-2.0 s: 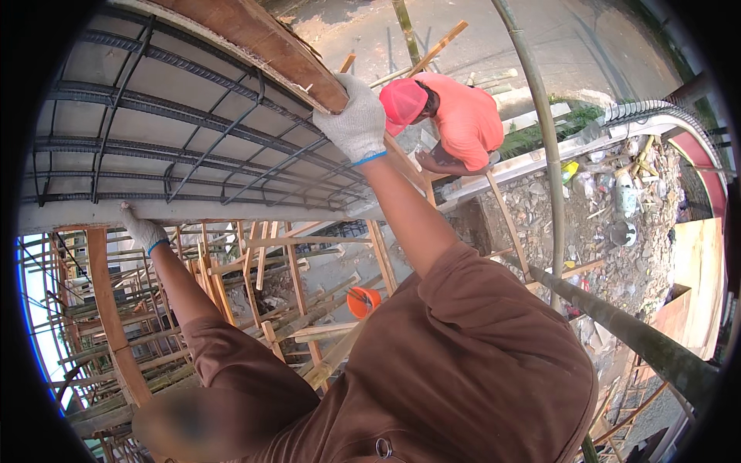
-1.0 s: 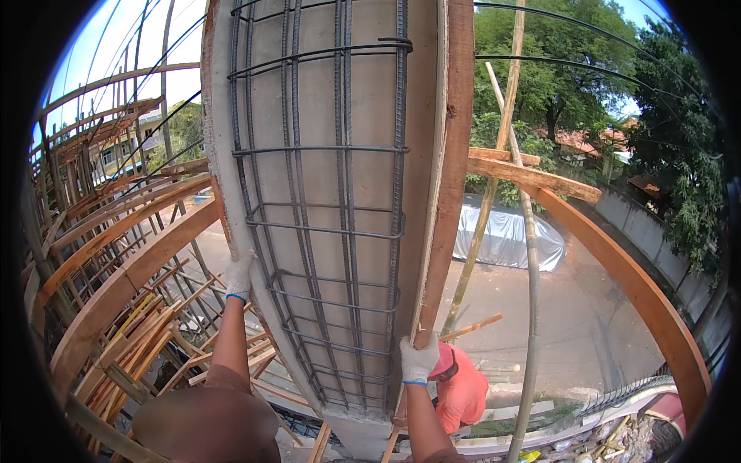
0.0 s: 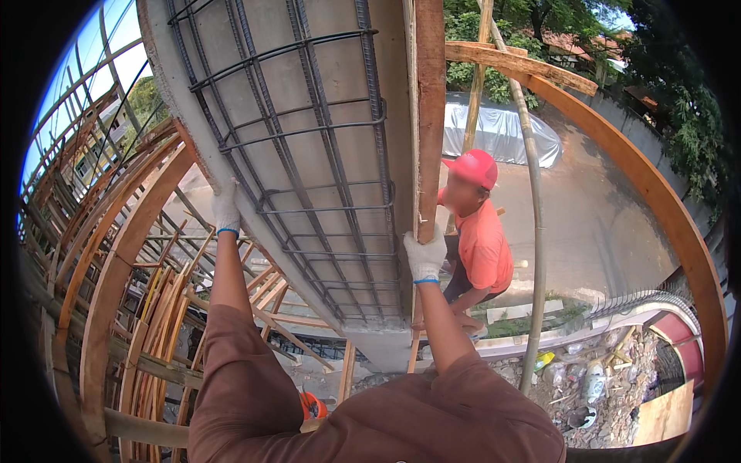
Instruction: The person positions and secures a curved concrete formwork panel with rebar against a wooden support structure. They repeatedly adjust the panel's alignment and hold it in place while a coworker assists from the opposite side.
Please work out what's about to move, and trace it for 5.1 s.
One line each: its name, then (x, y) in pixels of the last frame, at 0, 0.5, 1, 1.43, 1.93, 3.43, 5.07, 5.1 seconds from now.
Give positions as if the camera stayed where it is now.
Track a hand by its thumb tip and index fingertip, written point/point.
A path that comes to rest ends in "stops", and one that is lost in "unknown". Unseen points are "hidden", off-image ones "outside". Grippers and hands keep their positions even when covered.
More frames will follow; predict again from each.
wooden column formwork panel: (324, 145) (323, 149) (325, 158) (324, 160) (332, 158) (357, 277) (320, 158) (321, 158)
right hand: (411, 232)/(424, 223) (412, 231)/(427, 222) (415, 232)/(429, 224) (415, 231)/(430, 225) (416, 231)/(431, 224) (414, 228)/(433, 220) (404, 211)/(434, 194) (405, 212)/(437, 197)

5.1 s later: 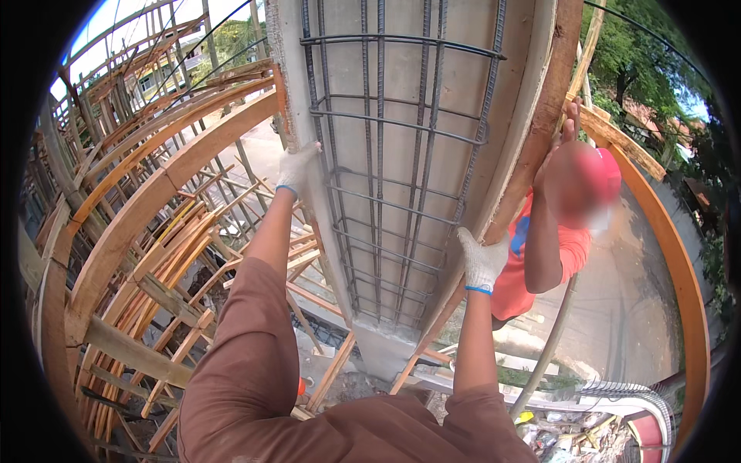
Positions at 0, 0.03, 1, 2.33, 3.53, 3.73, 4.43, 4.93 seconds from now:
wooden column formwork panel: (405, 150) (406, 151) (393, 117) (419, 144) (409, 153) (411, 148) (401, 160) (404, 143)
left hand: (322, 143)/(319, 142) (323, 144)/(319, 144) (310, 137)/(303, 133) (327, 141)/(322, 139) (320, 141)/(317, 141) (324, 141)/(318, 141) (319, 141)/(314, 141) (317, 139)/(311, 139)

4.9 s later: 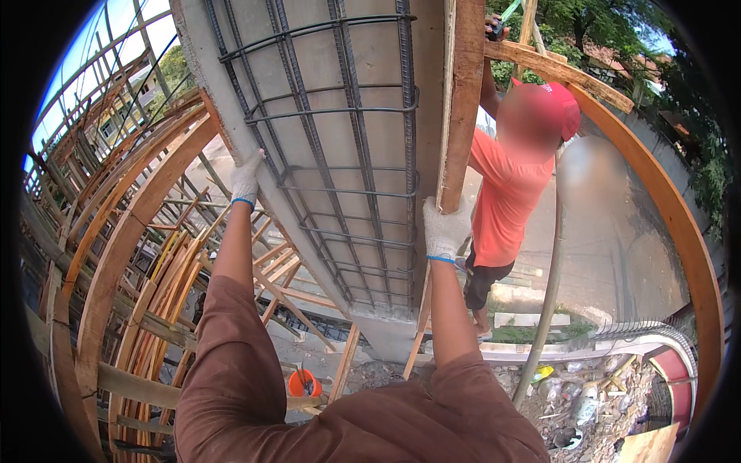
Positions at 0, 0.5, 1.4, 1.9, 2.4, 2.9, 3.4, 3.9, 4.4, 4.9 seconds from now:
wooden column formwork panel: (342, 133) (345, 140) (355, 217) (354, 195) (357, 167) (350, 151) (334, 131) (329, 133) stops
left hand: (261, 151)/(258, 152) (260, 155)/(259, 158) (275, 145)/(264, 155) (275, 144)/(257, 147) (262, 150)/(259, 150) (255, 154)/(253, 153) (248, 154)/(245, 153) (245, 151)/(242, 150) stops
right hand: (435, 199)/(450, 194) (429, 200)/(444, 198) (433, 191)/(453, 187) (444, 188)/(464, 185) (435, 199)/(453, 197) (432, 201)/(450, 194) stops

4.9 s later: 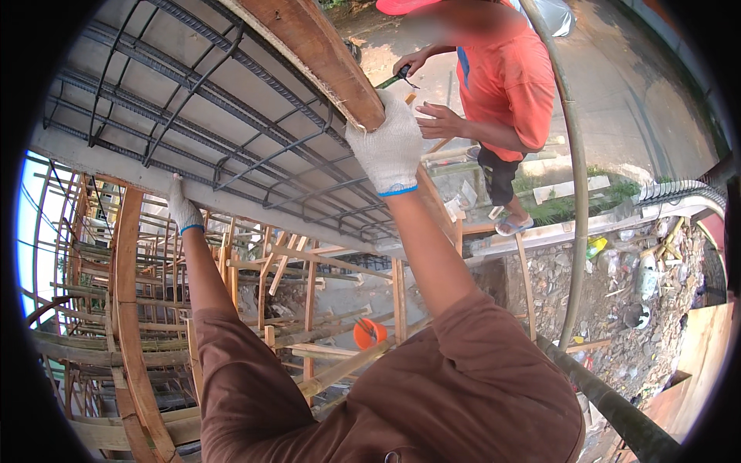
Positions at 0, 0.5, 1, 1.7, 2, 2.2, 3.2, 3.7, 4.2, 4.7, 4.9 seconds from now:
wooden column formwork panel: (220, 116) (213, 116) (192, 98) (200, 92) (210, 98) (220, 99) (245, 93) (232, 82) (191, 66) (191, 41) (172, 30)
left hand: (175, 175)/(177, 172) (179, 176)/(178, 173) (180, 176)/(181, 174) (186, 174)/(187, 172) (187, 171)/(189, 168) (188, 170)/(189, 169) (188, 164)/(191, 162) (193, 160)/(193, 158) (188, 163)/(188, 162) (190, 163)/(191, 162) (193, 157)/(196, 155)
right hand: (354, 119)/(377, 96) (355, 120)/(377, 95) (356, 121)/(376, 95) (359, 119)/(375, 99) (364, 118)/(379, 96) (361, 117)/(378, 96) (367, 112)/(390, 91) (374, 107)/(402, 87) (373, 107)/(396, 86) stops

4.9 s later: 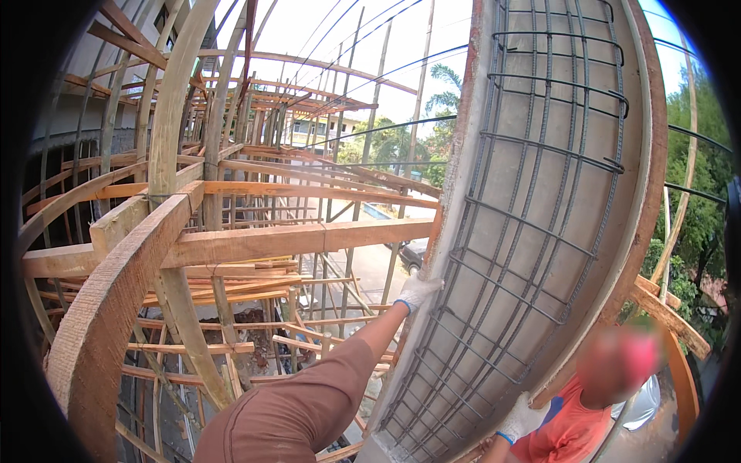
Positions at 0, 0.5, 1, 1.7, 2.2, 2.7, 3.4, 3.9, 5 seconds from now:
wooden column formwork panel: (533, 231) (531, 226) (527, 242) (517, 261) (522, 260) (529, 240) (522, 226) (518, 229) (522, 254)

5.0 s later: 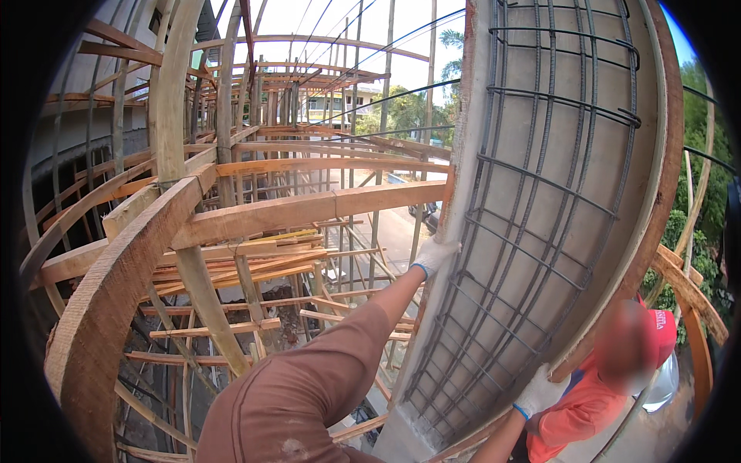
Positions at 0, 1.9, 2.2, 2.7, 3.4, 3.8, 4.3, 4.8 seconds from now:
wooden column formwork panel: (544, 214) (517, 232) (515, 226) (540, 183) (517, 222) (511, 258) stops

